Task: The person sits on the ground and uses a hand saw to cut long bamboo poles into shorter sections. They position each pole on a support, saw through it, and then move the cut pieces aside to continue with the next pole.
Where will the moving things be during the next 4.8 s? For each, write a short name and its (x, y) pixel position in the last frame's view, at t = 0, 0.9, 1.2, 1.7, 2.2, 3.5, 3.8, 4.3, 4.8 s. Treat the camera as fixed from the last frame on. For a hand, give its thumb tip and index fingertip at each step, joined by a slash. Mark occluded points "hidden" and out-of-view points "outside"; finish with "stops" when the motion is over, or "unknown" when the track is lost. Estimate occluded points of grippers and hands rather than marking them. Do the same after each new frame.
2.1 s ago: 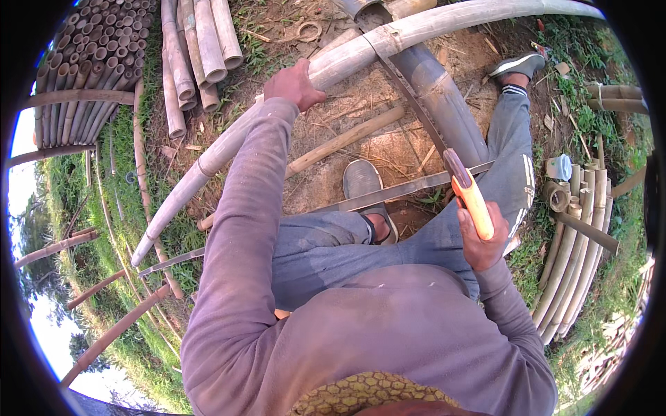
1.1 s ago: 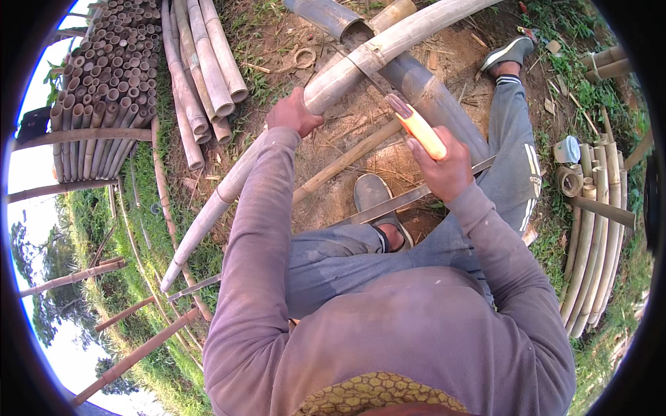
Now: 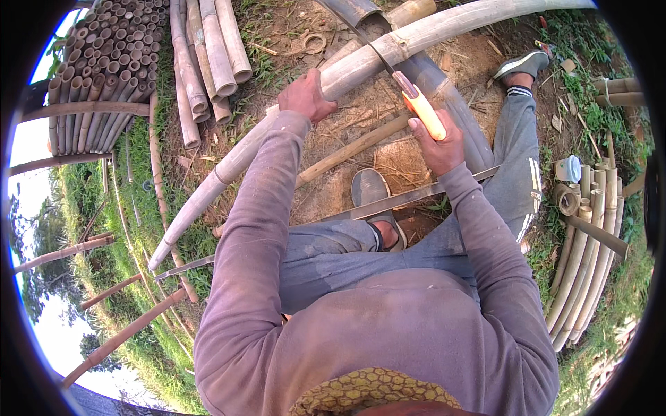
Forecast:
hand saw with orange handle: (395, 75) (390, 68) (423, 115) (423, 127) (418, 128) (376, 127) stops
short bamboo section: (235, 161) (231, 177) (233, 170) (243, 164) (193, 235) (159, 154) (135, 156) (165, 117) (145, 91)
long bamboo pole: (484, 12) (502, 7) (498, 4) outside stops
left hand: (335, 103)/(316, 79) (352, 85)/(332, 59) (350, 89)/(333, 62) (353, 99)/(336, 71) (364, 134)/(350, 93) (239, 43)/(248, 50) (252, 74)/(246, 71) (281, 164)/(290, 156) (181, 135)/(173, 139)
right hand: (410, 120)/(419, 118) (418, 118)/(432, 90) (445, 164)/(459, 134) (442, 175)/(457, 145) (422, 153)/(431, 126) (575, 220)/(565, 208) (402, 165)/(385, 168) (289, 171)/(292, 155) (382, 194)/(382, 173)

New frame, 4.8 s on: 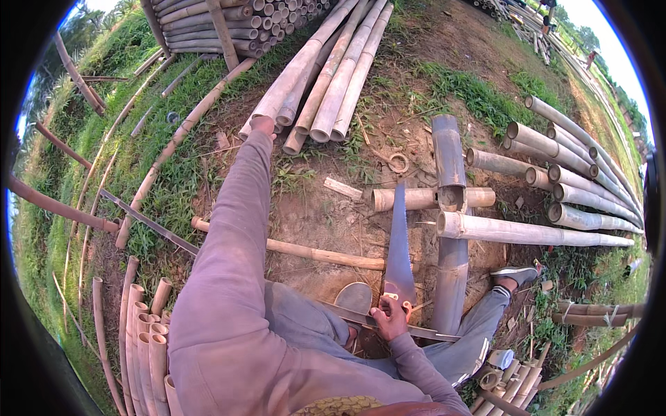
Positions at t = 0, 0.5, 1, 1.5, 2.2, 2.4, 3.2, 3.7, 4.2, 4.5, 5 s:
short bamboo section: (297, 68) (348, 109) stops
long bamboo pole: (541, 235) (549, 253) (521, 255) (413, 217) (369, 204) (328, 214) (317, 265) (332, 266) (328, 266) (326, 265) (377, 289)
thin flat bamboo strip: (193, 250) (193, 250) (193, 250) (193, 250) (273, 281) (314, 264) (314, 255) (331, 261) (325, 256) (321, 256) (338, 284)
left hand: (271, 124)/(261, 118) (450, 244)/(467, 215) (327, 232)/(343, 204) (258, 211)/(258, 206) (240, 174)/(222, 176) (293, 234)/(278, 217) (299, 275)/(284, 256) (310, 275)/(305, 265) (313, 277)/(301, 259) (310, 275)/(294, 258) (299, 272)/(309, 253)
right hand: (370, 312)/(381, 298) (367, 333)/(381, 318) (436, 298)/(449, 291) (390, 210)/(381, 206) (382, 337)/(392, 328) (401, 305)/(411, 301) (414, 308)/(422, 295) (437, 311)/(445, 298) (432, 303)/(439, 291) (426, 305)/(433, 293) (423, 310)/(432, 296)

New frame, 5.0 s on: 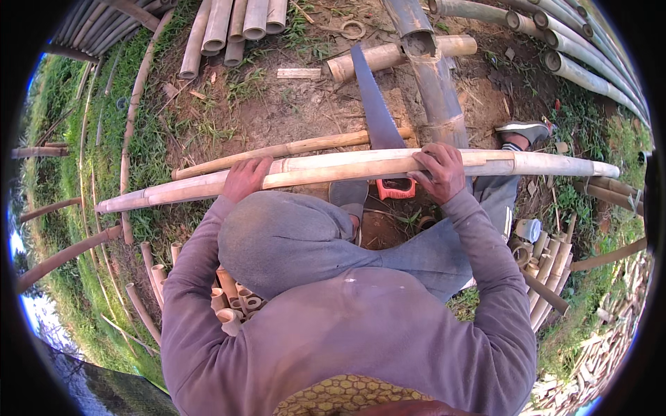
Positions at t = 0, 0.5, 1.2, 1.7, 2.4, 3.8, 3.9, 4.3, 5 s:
hand saw with orange handle: (381, 125) (381, 125) (381, 125) (381, 125) (460, 238) (498, 174) (498, 178) (498, 172) (521, 164)
long bamboo pole: (349, 164) (377, 118) (378, 64) (387, 63) (408, 58) stops
thin flat bamboo strip: (323, 174) (331, 130) (331, 70) (347, 61) (346, 50) (346, 48) (350, 50) (349, 48) (348, 136)
left hand: (267, 181)/(268, 157) (254, 148)/(258, 115) (249, 108)/(246, 76) (343, 72)/(350, 51) (337, 62)/(341, 43) (335, 58)/(337, 42) (337, 58)/(340, 42) (335, 56)/(336, 39) (330, 144)/(338, 119)
right hand: (414, 172)/(418, 152) (418, 138)/(418, 112) (400, 71)/(391, 49) (393, 111)/(393, 86) (457, 278)/(468, 266) (496, 228)/(500, 222) (497, 230)/(500, 223) (496, 224)/(500, 219) (517, 215)/(518, 210)

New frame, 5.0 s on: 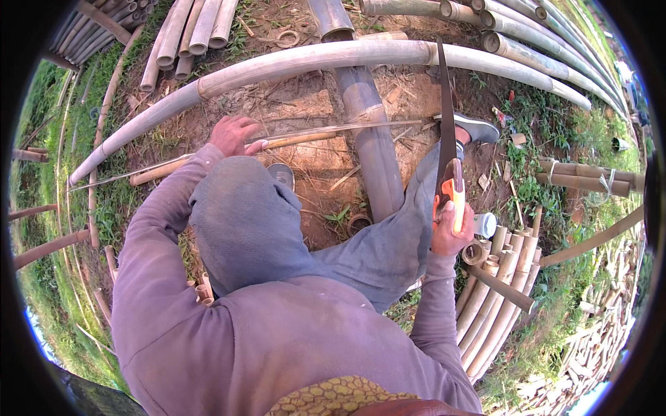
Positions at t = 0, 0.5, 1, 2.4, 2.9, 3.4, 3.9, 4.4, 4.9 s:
hand saw with orange handle: (447, 146) (441, 141) (373, 108) (345, 110) (348, 125) (350, 143) (340, 80) (332, 76) (347, 143)
long bamboo pole: (328, 56) (342, 58) (301, 66) (270, 72) (265, 75) (267, 76) (287, 71) (284, 74) (278, 75)
thin flat bamboo strip: (273, 137) (254, 200) stops
left hand: (255, 146)/(263, 122) (313, 80)/(314, 51) (264, 93)/(269, 61) (335, 57)/(309, 63) (334, 54)/(307, 63) (337, 53)/(312, 57) (253, 98)/(254, 52) (219, 106)/(218, 84) (220, 107)/(218, 86)
right hand: (450, 203)/(454, 199) (431, 208)/(446, 205) (379, 175)/(394, 165) (356, 168)/(367, 159) (360, 184)/(370, 177) (359, 205)/(371, 198) (343, 132)/(360, 120) (346, 117)/(356, 113) (359, 215)/(368, 214)

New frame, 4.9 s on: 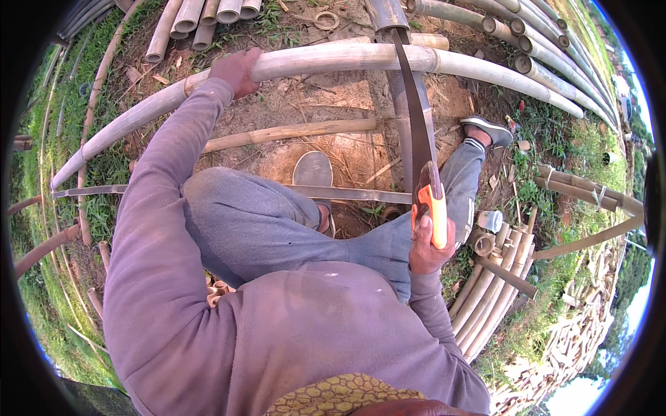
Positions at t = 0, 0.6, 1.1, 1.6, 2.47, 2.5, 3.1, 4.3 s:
hand saw with orange handle: (423, 151) (421, 148) (419, 121) (414, 75) (419, 109) (417, 88) (414, 74) (412, 64)
right hand: (426, 218)/(429, 216) (425, 214)/(429, 213) (426, 186)/(429, 185) (420, 121)/(422, 122) (424, 161)/(427, 162) (423, 137)/(426, 139) (424, 119)/(426, 120) (415, 109)/(419, 113)

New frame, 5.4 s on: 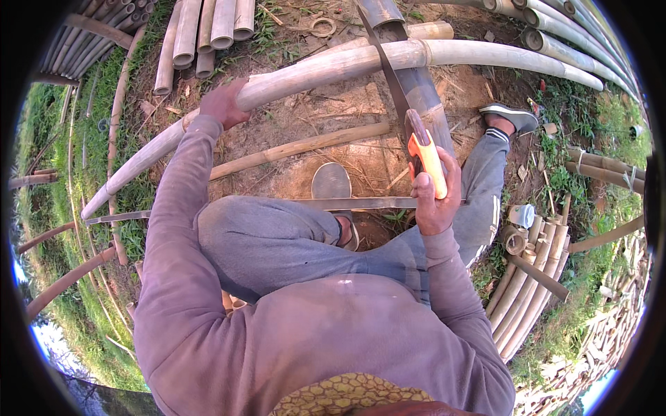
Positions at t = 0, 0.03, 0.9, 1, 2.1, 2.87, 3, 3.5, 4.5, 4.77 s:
hand saw with orange handle: (406, 112) (404, 114) (388, 64) (403, 106) (390, 66) (388, 66) (387, 64) (388, 67) (410, 146) (395, 81)
long bamboo pole: (328, 69) (326, 69) (314, 71) (313, 70) (320, 71) (317, 69) (316, 70) (315, 70) (322, 68) (324, 66)
left hand: (246, 115)/(245, 84) (248, 110)/(247, 79) (287, 97)/(284, 74) (282, 92)/(279, 69) (287, 94)/(280, 73) (286, 93)/(282, 72) (287, 93)/(282, 72) (286, 94)/(282, 73) (278, 101)/(271, 75) (282, 97)/(276, 71)
right hand: (420, 171)/(431, 153) (419, 172)/(431, 152) (411, 108)/(419, 91) (424, 157)/(434, 136) (405, 98)/(417, 82) (405, 99)/(414, 84) (405, 98)/(414, 83) (406, 99)/(414, 84) (421, 212)/(440, 186) (405, 125)/(420, 105)

